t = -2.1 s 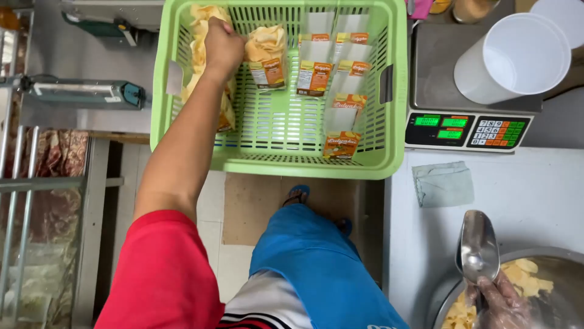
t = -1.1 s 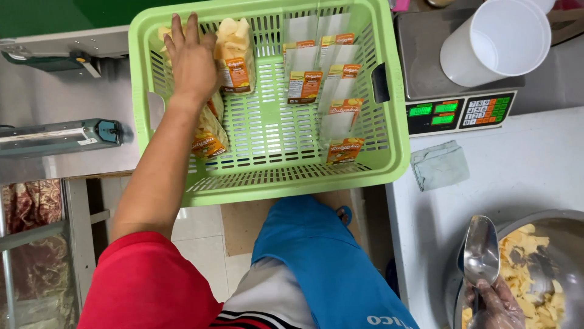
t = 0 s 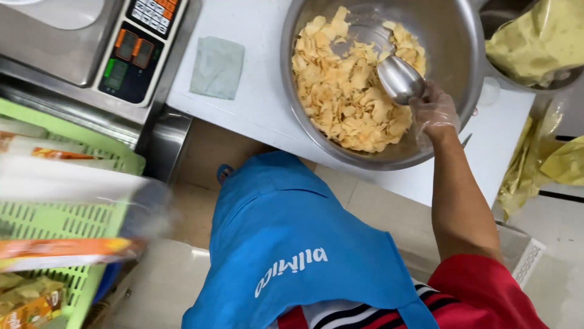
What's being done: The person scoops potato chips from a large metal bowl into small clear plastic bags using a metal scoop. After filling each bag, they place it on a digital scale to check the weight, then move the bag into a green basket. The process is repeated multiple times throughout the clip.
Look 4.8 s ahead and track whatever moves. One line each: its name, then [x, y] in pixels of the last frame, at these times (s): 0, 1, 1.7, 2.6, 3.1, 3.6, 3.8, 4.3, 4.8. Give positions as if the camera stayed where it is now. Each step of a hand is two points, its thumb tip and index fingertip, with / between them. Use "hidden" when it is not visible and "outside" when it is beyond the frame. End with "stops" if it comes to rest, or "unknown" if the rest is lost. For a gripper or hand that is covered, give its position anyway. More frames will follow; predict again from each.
metal scoop: [400, 79] [369, 68] [411, 47] [387, 69] [368, 63] [357, 44] [416, 31] [392, 44] [329, 78]
clear chip bag with orange label: [78, 215] [330, 96] [354, 65] [357, 67] [331, 98] [324, 80] [316, 70] [245, 88] [254, 77]
left hand: [79, 234]/[74, 231] [322, 121]/[320, 119] [346, 89]/[336, 96] [382, 91]/[378, 87] [326, 129]/[311, 75] [287, 69]/[308, 73] [283, 69]/[293, 66] [220, 84]/[236, 70] [214, 74]/[242, 64]
right hand: [413, 98]/[416, 91] [381, 78]/[368, 67] [471, 54]/[429, 38] [410, 63]/[399, 50] [391, 65]/[378, 80] [429, 52]/[379, 26] [471, 34]/[469, 3] [398, 42]/[396, 49] [341, 81]/[332, 72]

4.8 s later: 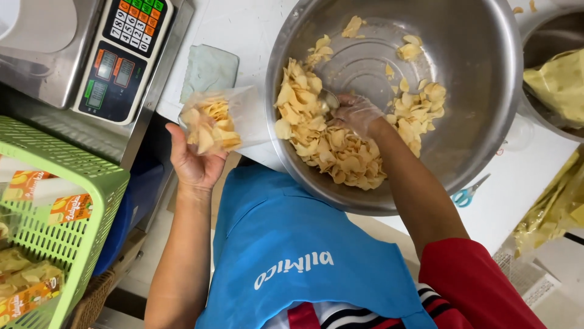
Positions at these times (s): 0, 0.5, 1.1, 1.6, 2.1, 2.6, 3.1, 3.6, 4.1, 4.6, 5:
metal scoop: [324, 102] [333, 106] [369, 110] [441, 95] [403, 106] [348, 122] [376, 119] [411, 120] [419, 89] [428, 90] [469, 104]
clear chip bag with orange label: [217, 122] [232, 114] [322, 110] [324, 96] [266, 87] [258, 100] [277, 107] [337, 113] [341, 92] [327, 84] [333, 94]
left hand: [169, 120]/[212, 99] [183, 114]/[217, 96] [267, 94]/[292, 90] [276, 93]/[302, 88] [224, 90]/[260, 85] [212, 99]/[244, 91] [223, 89]/[252, 81] [285, 97]/[308, 92] [288, 79]/[309, 82] [280, 81]/[303, 79] [280, 86]/[308, 83]
right hand: [335, 109]/[328, 95] [359, 120]/[355, 101] [416, 117]/[395, 87] [523, 115]/[524, 86] [423, 134]/[423, 112] [367, 134]/[352, 120] [411, 140]/[397, 110] [454, 114]/[435, 93] [448, 78]/[452, 124] [488, 78]/[506, 136] [533, 138]/[547, 94]

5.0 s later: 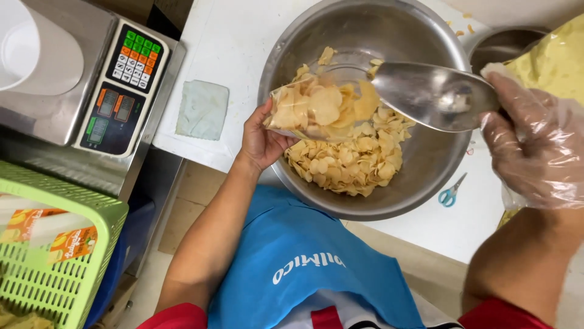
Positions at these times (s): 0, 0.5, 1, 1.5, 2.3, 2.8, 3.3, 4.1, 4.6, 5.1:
metal scoop: [431, 95] [309, 80] [283, 59] [287, 77] [298, 87] [301, 99] [360, 97] [299, 123] [328, 104] [359, 112]
clear chip bag with orange label: [318, 106] [316, 134] [282, 124] [278, 129] [258, 123] [270, 124] [267, 115] [249, 123] [164, 71] outside
left hand: [271, 102]/[294, 100] [274, 118]/[296, 129] [268, 157]/[252, 103] [281, 155]/[254, 101] [273, 144]/[229, 95] [278, 146]/[257, 90] [270, 147]/[242, 98] [272, 152]/[215, 92] [195, 106]/[138, 55] [6, 23]/outside
right hand: [485, 115]/[486, 78] [322, 108]/[331, 86] [287, 98]/[295, 80] [292, 103]/[303, 89] [312, 113]/[317, 96] [361, 134]/[331, 82] [380, 126]/[379, 107] [314, 143]/[314, 126] [335, 134]/[342, 114] [362, 145]/[369, 126]

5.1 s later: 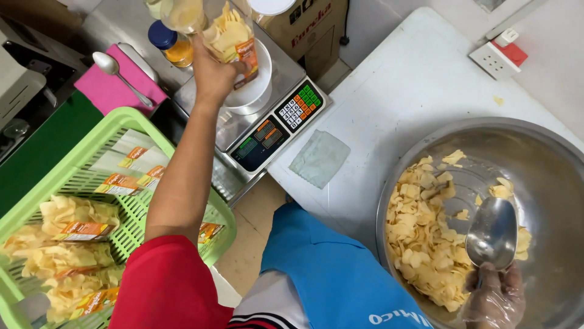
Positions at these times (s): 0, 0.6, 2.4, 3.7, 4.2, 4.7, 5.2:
metal scoop: [492, 233] [493, 231] [467, 218] [411, 273] [472, 281] [524, 276] [494, 288]
clear chip bag with orange label: [232, 44] [231, 57] hidden [117, 256] stops
clear chip bag with orange label: [114, 180] [114, 180] [114, 180] [114, 180] [182, 205] [268, 238] [400, 277]
left hand: [248, 65]/[216, 31] [221, 65]/[151, 28] unknown
right hand: [484, 266]/[499, 251] [482, 264]/[498, 249] [472, 251]/[468, 229] [409, 308]/[411, 287] [459, 299]/[466, 294] [541, 290]/[548, 291] [515, 296]/[496, 273]

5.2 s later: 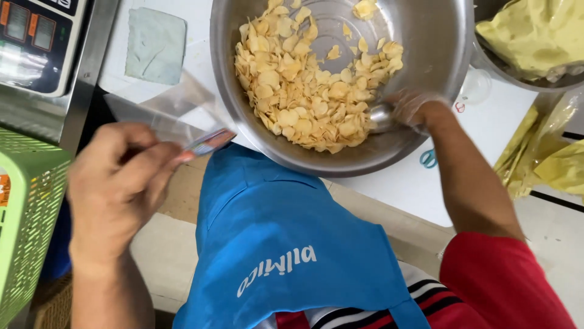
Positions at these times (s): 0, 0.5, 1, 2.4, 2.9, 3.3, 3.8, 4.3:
metal scoop: [379, 116] [331, 114] [353, 76] [295, 68] [248, 86] [192, 79] [354, 58] [335, 114]
clear chip bag with orange label: [178, 119] [251, 80] [266, 76] [266, 76] [245, 102] [213, 98] [187, 95] [147, 88]
left hand: [188, 153]/[173, 149] [240, 107]/[238, 108] [284, 112]/[280, 113] [270, 93]/[264, 93] [169, 91]/[209, 92] [159, 93]/[200, 88] [137, 81]/[170, 60] [99, 96]/[130, 60]
right hand: [396, 114]/[379, 100] [356, 130]/[348, 105] [401, 82]/[394, 66] [339, 73]/[325, 38] [286, 88]/[293, 62] [272, 85]/[232, 58] [381, 75]/[383, 57] [352, 121]/[351, 102]

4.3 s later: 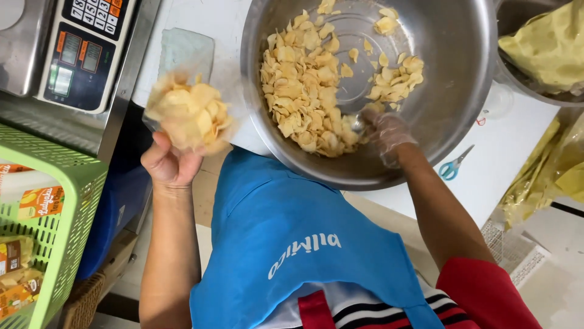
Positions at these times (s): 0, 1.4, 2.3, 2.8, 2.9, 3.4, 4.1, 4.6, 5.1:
metal scoop: [356, 125] [351, 72] [363, 100] [324, 132] [338, 122] [299, 92] [333, 93] [323, 57] [290, 80]
clear chip bag with orange label: [192, 110] [286, 96] [214, 77] [226, 101] [217, 100] [201, 104] [208, 94] [202, 99] [205, 103]
left hand: [152, 118]/[177, 84] [234, 87]/[271, 85] [162, 70]/[210, 51] [166, 84]/[213, 67] [157, 85]/[204, 66] [138, 92]/[187, 71] [145, 82]/[190, 67] [140, 86]/[184, 72] [141, 90]/[185, 75]
right hand: [373, 132]/[373, 114] [400, 110]/[388, 73] [391, 121]/[386, 123] [367, 132]/[357, 126] [372, 131]/[362, 123] [317, 106]/[314, 101] [358, 109]/[369, 93] [337, 62]/[339, 63] [313, 85]/[310, 72]

